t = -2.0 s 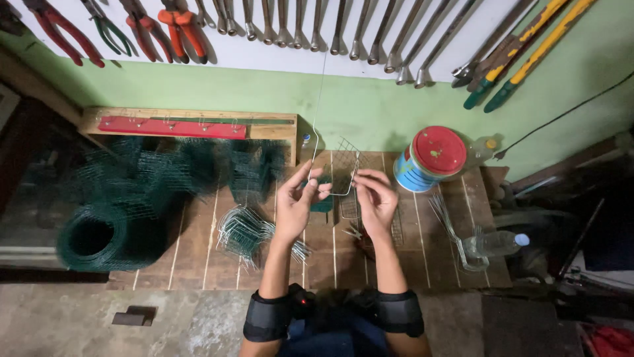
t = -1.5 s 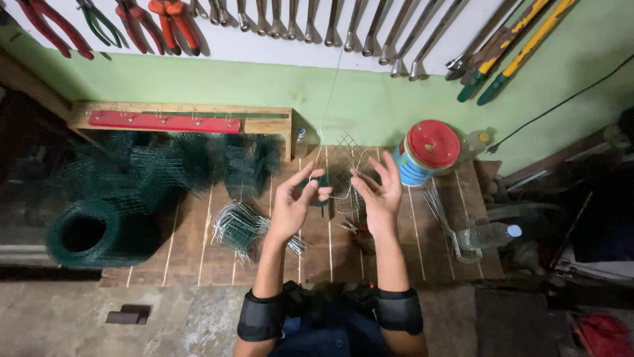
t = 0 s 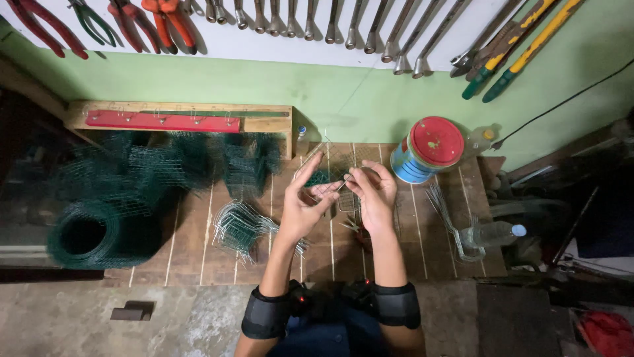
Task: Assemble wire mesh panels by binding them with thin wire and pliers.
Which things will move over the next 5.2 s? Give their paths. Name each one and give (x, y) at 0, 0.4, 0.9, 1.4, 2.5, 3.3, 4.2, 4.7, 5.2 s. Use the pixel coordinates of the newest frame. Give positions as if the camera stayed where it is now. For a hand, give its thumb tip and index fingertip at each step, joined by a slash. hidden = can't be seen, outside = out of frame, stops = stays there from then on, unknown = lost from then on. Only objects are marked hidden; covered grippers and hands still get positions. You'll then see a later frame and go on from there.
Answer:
bent silver wire frame: (325, 178) (326, 178) (344, 171) (353, 165) (377, 162) (372, 159) (342, 165) (333, 168) (335, 167)
small wire mesh panel: (325, 166) (326, 165) (342, 161) (351, 158) (378, 156) (372, 151) (341, 155) (330, 160) (333, 159)
left hand: (334, 195)/(320, 154) (336, 191)/(316, 154) (355, 184)/(336, 151) (363, 178)/(343, 144) (381, 177)/(367, 140) (372, 174)/(359, 136) (342, 181)/(327, 140) (335, 186)/(319, 147) (336, 185)/(320, 146)
right hand: (358, 172)/(363, 162) (360, 172)/(362, 159) (376, 165)/(376, 153) (389, 164)/(387, 148) (409, 166)/(408, 155) (406, 166)/(400, 155) (371, 172)/(391, 156) (363, 172)/(376, 157) (363, 170)/(376, 159)

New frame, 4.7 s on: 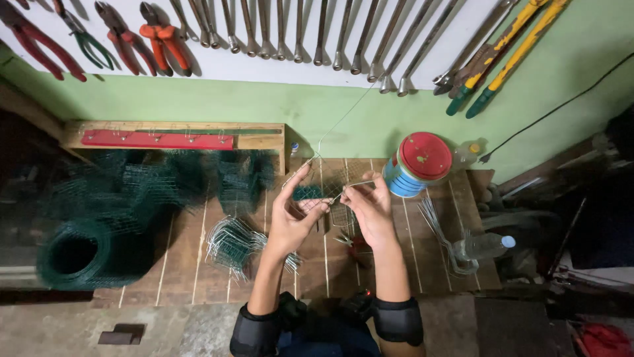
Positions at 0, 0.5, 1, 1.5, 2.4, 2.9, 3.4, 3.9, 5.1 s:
red and black needle-nose pliers: (354, 245) (354, 245) (354, 245) (354, 246) (358, 224) (354, 202) (353, 195) (352, 197) (356, 200)
left hand: (322, 205)/(307, 167) (323, 204)/(308, 166) (325, 206)/(307, 165) (320, 199)/(302, 160) (315, 199)/(296, 160) (317, 197)/(296, 156) (316, 199)/(297, 159) (318, 199)/(299, 161) (320, 202)/(302, 162)
right hand: (350, 191)/(363, 176) (350, 189)/(363, 178) (352, 192)/(369, 163) (350, 257)/(348, 241) (362, 230)/(363, 222) (348, 210)/(351, 193) (352, 200)/(355, 188) (347, 206)/(354, 188) (345, 206)/(355, 191)

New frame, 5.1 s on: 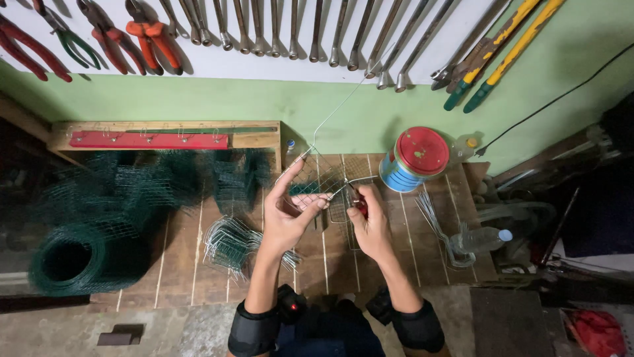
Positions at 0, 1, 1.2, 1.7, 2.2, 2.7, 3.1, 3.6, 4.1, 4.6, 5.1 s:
bent silver wire frame: (318, 182) (327, 190) (328, 191) (320, 174) (333, 169) (334, 169) (330, 167) (317, 177) stops
small wire mesh panel: (316, 176) (323, 184) (326, 185) (319, 174) (330, 179) (331, 179) (328, 177) (315, 175) stops
red and black needle-nose pliers: (358, 199) (370, 196) (372, 195) (353, 195) (353, 194) (356, 197) (352, 197) (354, 196) (362, 197) (356, 198) (379, 192)
left hand: (321, 202)/(301, 162) (322, 207)/(315, 164) (325, 209)/(320, 167) (320, 195)/(309, 166) (322, 197)/(328, 179) (319, 198)/(327, 181) (319, 196)/(325, 179) (319, 196)/(302, 162) (319, 199)/(298, 160) (317, 200)/(296, 161) (319, 201)/(300, 167)
right hand: (346, 206)/(355, 190) (352, 207)/(363, 181) (354, 205)/(364, 179) (359, 203)/(351, 203) (357, 199)/(347, 196) (358, 196)/(347, 195) (357, 195)/(344, 194) (357, 197)/(348, 196) (358, 205)/(359, 189) (357, 206)/(353, 201) (364, 194)/(361, 194)

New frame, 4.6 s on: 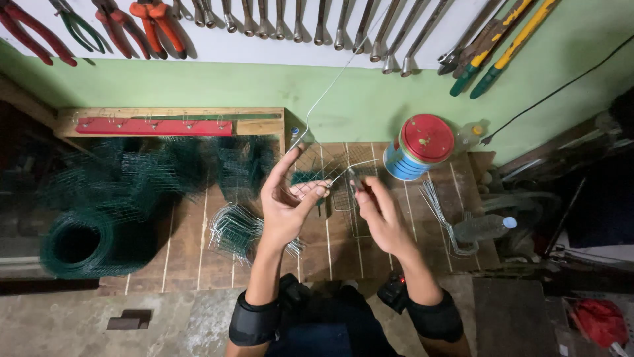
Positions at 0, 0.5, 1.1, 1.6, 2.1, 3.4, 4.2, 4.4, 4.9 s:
red and black needle-nose pliers: (359, 187) (382, 181) (371, 178) (371, 178) (358, 198) (354, 193) stops
left hand: (319, 188)/(298, 149) (321, 189)/(302, 155) (322, 192)/(307, 164) (323, 195)/(302, 161) (318, 195)/(300, 161) (318, 190)/(308, 165) (321, 192)/(315, 170) (321, 193)/(316, 171) (322, 194)/(304, 159)
right hand: (359, 195)/(355, 190) (367, 183)/(364, 183) (355, 174)/(356, 178) (353, 179)/(354, 175) (366, 190)/(346, 196) (359, 185)/(348, 193) (356, 182)/(344, 196) (358, 183)/(344, 196) (356, 184)/(350, 202)

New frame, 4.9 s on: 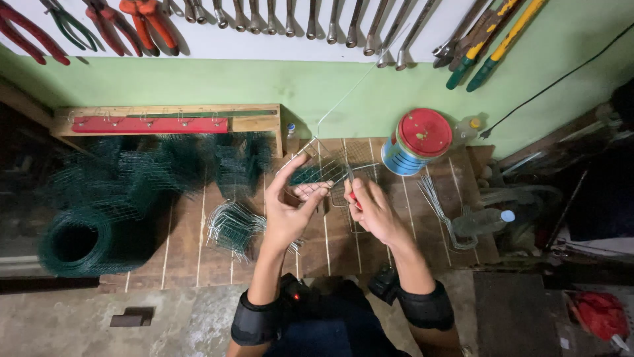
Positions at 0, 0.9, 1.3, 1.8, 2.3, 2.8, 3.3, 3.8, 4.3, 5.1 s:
bent silver wire frame: (321, 170) (321, 173) (328, 175) (358, 164) (407, 163) (416, 169) (409, 177) (393, 173) (335, 171) (309, 171)
small wire mesh panel: (319, 168) (321, 167) (327, 170) (368, 168) (423, 148) (436, 155) (430, 158) (408, 149) (352, 148) (329, 148)
red and black needle-nose pliers: (354, 193) (375, 193) (380, 183) (420, 160) (471, 163) (478, 158) (470, 157) (448, 163) (388, 168) (365, 173)
left hand: (322, 191)/(304, 155) (322, 192)/(303, 149) (330, 193)/(312, 152) (344, 167)/(349, 158) (413, 170)/(406, 157) (420, 163)/(421, 162) (421, 169)/(418, 163) (393, 167)/(390, 161) (337, 170)/(334, 162) (325, 174)/(312, 162)
right hand: (357, 180)/(351, 199) (358, 193)/(358, 185) (361, 181)/(359, 176) (402, 161)/(399, 160) (465, 163)/(458, 157) (464, 156)/(464, 138) (460, 149)/(455, 131) (429, 166)/(434, 137) (370, 173)/(382, 136) (341, 174)/(358, 138)

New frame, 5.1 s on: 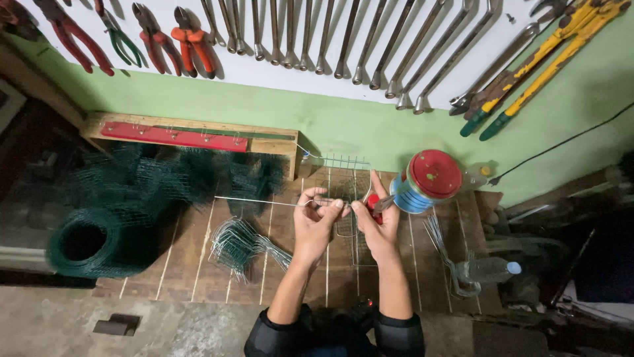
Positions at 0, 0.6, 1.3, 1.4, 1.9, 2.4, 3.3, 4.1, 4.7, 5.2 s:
bent silver wire frame: (323, 198) (319, 198) (318, 200) (319, 200) (321, 203) (317, 202) (322, 203) (323, 205) (320, 205) (312, 208)
small wire mesh panel: (345, 178) (337, 179) (338, 178) (339, 178) (340, 180) (334, 179) (340, 182) (339, 180) (336, 181) (326, 178)
red and black needle-nose pliers: (377, 206) (378, 212) (377, 217) (377, 218) (378, 217) (377, 220) (381, 215) (374, 213) (366, 217) hidden
left hand: (338, 203)/(327, 190) (331, 204)/(313, 183) (331, 204)/(318, 188) (331, 205)/(319, 189) (334, 205)/(324, 192) (328, 204)/(317, 192) (335, 206)/(325, 193) (335, 208)/(320, 194) (336, 210)/(319, 194) (328, 206)/(312, 195)
right hand: (355, 205)/(374, 172) (355, 208)/(364, 192) (356, 206)/(363, 198) (357, 206)/(363, 199) (361, 205)/(364, 200) (356, 208)/(360, 201) (365, 211)/(357, 206) (354, 207)/(353, 205) (348, 207)/(346, 204) (346, 208)/(336, 202)

